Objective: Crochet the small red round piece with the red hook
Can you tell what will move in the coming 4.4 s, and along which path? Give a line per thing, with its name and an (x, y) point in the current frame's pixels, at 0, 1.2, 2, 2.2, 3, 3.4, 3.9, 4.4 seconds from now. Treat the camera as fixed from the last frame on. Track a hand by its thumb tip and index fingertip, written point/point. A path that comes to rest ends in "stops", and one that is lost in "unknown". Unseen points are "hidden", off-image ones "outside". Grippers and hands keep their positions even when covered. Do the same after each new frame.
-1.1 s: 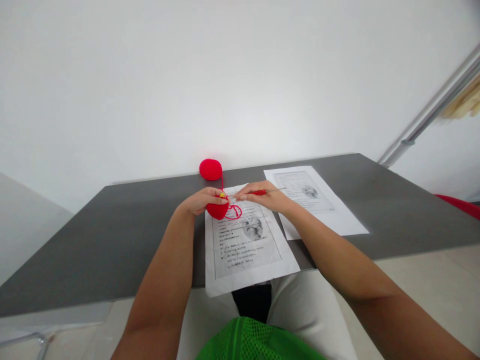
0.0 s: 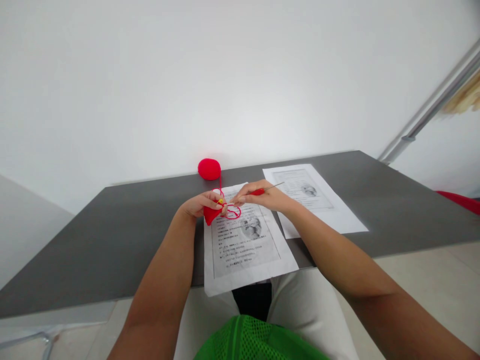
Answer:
small red crochet piece: (211, 213) (227, 197) (229, 197) stops
left hand: (222, 209)/(222, 213) (235, 189)/(239, 181) (232, 187)/(233, 180) (232, 188)/(233, 179) (234, 189)/(234, 176) stops
right hand: (240, 201)/(235, 202) (238, 193)/(233, 192) (242, 184)/(237, 188) stops

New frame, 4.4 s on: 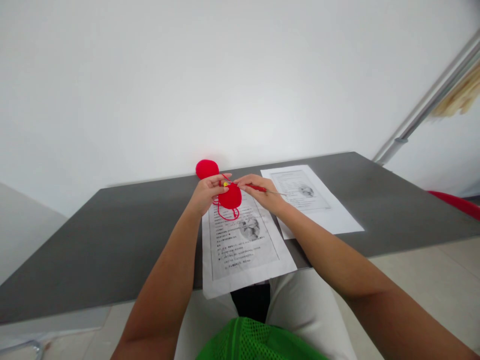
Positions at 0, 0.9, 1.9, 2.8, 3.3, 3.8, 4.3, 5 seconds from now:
red-handled crochet hook: (257, 187) (259, 186) (264, 185) (261, 187) (255, 194) (251, 199) (248, 195) (247, 196)
right hand: (241, 188)/(237, 189) (241, 186)/(238, 188) (247, 188)/(244, 188) (243, 189)/(239, 191) (240, 193)/(234, 195) stops

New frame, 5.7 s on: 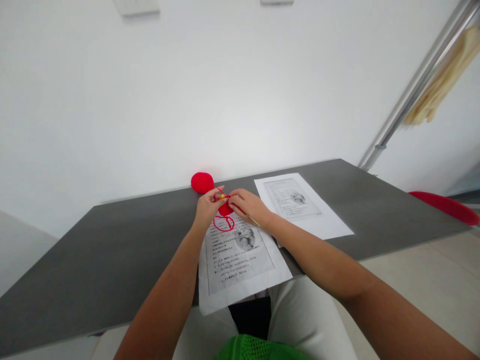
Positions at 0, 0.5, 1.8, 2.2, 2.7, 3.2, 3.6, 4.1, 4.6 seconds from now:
red-handled crochet hook: (241, 210) (243, 205) (243, 203) (247, 200) (250, 196) (250, 192) (248, 196) (251, 199) (242, 207)
right hand: (231, 207)/(228, 206) (232, 204)/(226, 203) (234, 204)/(228, 204) (236, 202)/(230, 202) (237, 201)/(233, 201) (239, 193)/(236, 191) (234, 196)/(231, 194) (237, 195)/(229, 197) (232, 205)/(225, 201)

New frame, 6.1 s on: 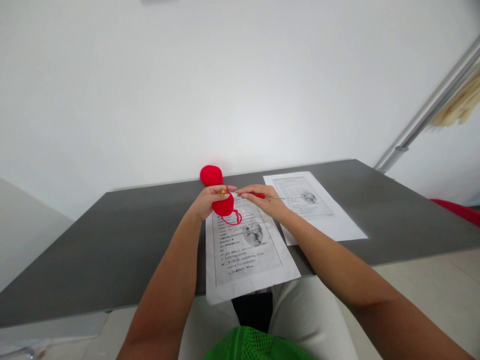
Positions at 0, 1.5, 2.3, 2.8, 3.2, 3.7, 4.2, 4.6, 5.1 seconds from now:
small red crochet piece: (223, 205) (215, 211) (216, 213) (226, 210) (229, 207) (231, 206) (228, 204) (230, 206) (229, 209)
left hand: (231, 196)/(234, 189) (223, 205)/(232, 198) (225, 206)/(231, 200) (230, 203)/(231, 198) (234, 199)/(237, 187) (236, 200)/(238, 185) (232, 196)/(234, 187) (233, 199)/(236, 190) (235, 201)/(238, 194)
right hand: (243, 195)/(237, 193) (245, 201)/(240, 202) (245, 200)/(240, 199) (246, 189)/(243, 190) (241, 200)/(240, 199) (243, 197)/(237, 197) (245, 194)/(239, 195) (248, 193)/(245, 193) (249, 197)/(247, 199)

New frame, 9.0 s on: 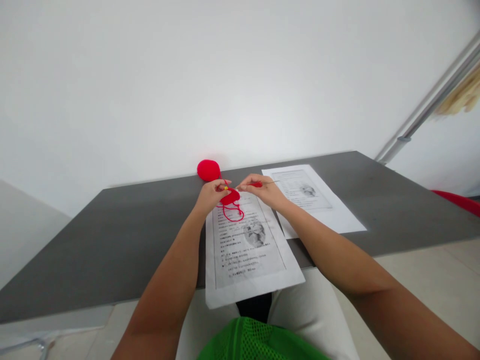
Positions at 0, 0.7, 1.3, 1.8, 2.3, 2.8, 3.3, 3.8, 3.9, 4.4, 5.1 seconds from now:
small red crochet piece: (230, 197) (232, 201) (234, 198) (231, 200) (224, 202) (221, 201) (213, 199) (211, 202) (210, 203) (216, 199) (225, 198)
red-handled crochet hook: (256, 184) (254, 187) (250, 196) (251, 198) (255, 192) (256, 190) (257, 188) (259, 187) (260, 186) (261, 182) (256, 191)
left hand: (231, 192)/(231, 183) (232, 195)/(235, 182) (238, 189)/(236, 177) (234, 190)/(239, 181) (228, 195)/(233, 185) (230, 191)/(233, 181) (223, 192)/(230, 182) (219, 194)/(227, 187) (219, 195)/(226, 187) (224, 191)/(229, 184) (233, 189)/(236, 180)

